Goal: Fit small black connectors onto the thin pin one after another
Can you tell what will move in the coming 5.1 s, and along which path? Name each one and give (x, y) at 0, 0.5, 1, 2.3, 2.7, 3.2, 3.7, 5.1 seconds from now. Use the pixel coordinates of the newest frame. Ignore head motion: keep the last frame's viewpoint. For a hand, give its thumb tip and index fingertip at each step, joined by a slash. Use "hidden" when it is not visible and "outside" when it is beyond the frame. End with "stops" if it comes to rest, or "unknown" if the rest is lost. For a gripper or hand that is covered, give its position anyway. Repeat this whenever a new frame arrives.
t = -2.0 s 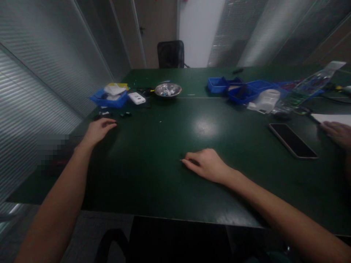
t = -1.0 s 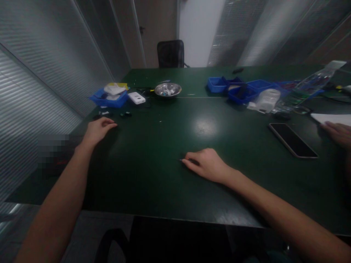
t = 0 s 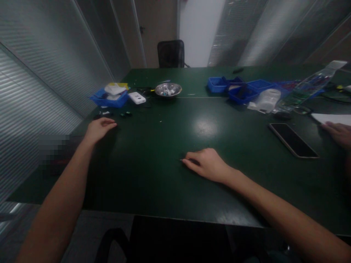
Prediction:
small black connector: (114, 126) (117, 124) (168, 147) (173, 159) (174, 159) (173, 153) (172, 154) (116, 124)
left hand: (116, 125)/(113, 123) (120, 125)/(117, 118) (166, 150)/(172, 140) (177, 165)/(180, 161) (177, 164)/(179, 161) (174, 158)/(177, 154) (170, 158)/(176, 156) (111, 124)/(106, 123)

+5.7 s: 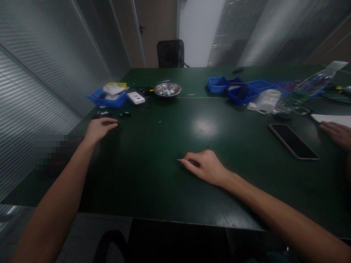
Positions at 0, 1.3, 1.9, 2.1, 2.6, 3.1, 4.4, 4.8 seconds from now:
small black connector: (115, 124) (115, 124) (115, 124) (115, 124) (115, 125) (119, 125) (173, 161) (174, 160)
left hand: (117, 125)/(115, 121) (115, 126)/(112, 122) (114, 126)/(113, 122) (114, 126)/(113, 121) (113, 127)/(114, 122) (121, 128)/(120, 124) (173, 167)/(178, 160) (173, 167)/(178, 160)

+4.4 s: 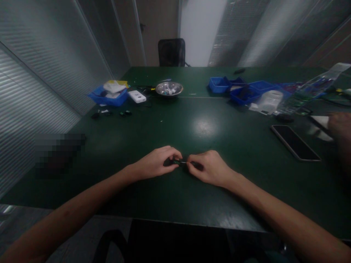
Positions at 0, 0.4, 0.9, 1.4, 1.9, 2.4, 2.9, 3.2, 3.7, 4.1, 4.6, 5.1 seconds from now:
small black connector: (176, 161) (177, 161) (176, 162) (173, 166) (171, 170) (136, 140) (116, 122) stops
left hand: (176, 167)/(181, 161) (177, 167)/(182, 161) (178, 168)/(183, 161) (166, 166)/(175, 166) (166, 164)/(172, 168) (141, 137)/(149, 137) (113, 122)/(116, 117) (106, 121)/(104, 115) (108, 122)/(104, 116) (110, 122)/(107, 117) (109, 121)/(107, 118) (111, 120)/(110, 117)

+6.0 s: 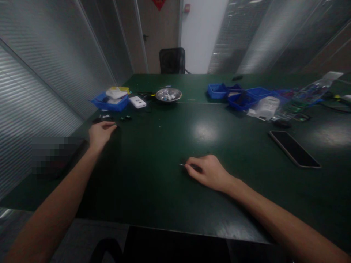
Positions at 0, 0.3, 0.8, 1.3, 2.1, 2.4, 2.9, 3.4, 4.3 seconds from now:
small black connector: (116, 128) (116, 128) (116, 128) (116, 128) (116, 126) (117, 125) (157, 143) (174, 165) (174, 164)

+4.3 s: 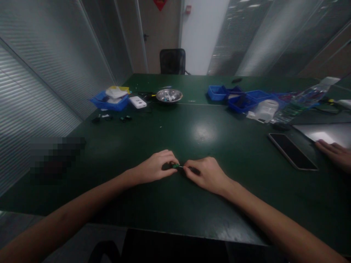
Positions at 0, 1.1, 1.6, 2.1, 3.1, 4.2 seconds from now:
small black connector: (175, 166) (116, 124) hidden hidden (177, 167) (136, 130)
left hand: (176, 171)/(180, 167) (117, 127)/(118, 123) (111, 129)/(114, 123) (116, 127)/(115, 120) (176, 170)/(179, 167) (136, 133)/(136, 129)

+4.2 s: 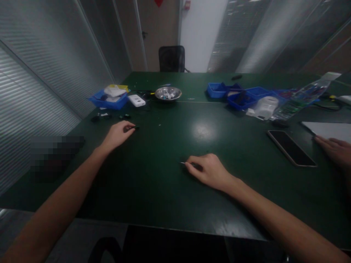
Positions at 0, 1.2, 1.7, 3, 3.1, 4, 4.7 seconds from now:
small black connector: (134, 128) (156, 144) (173, 163) (173, 161) (171, 161) (117, 125) (117, 125)
left hand: (134, 130)/(135, 127) (156, 146)/(157, 144) (171, 167)/(178, 163) (172, 168)/(178, 164) (169, 166)/(176, 163) (111, 130)/(110, 126) (114, 123)/(113, 119)

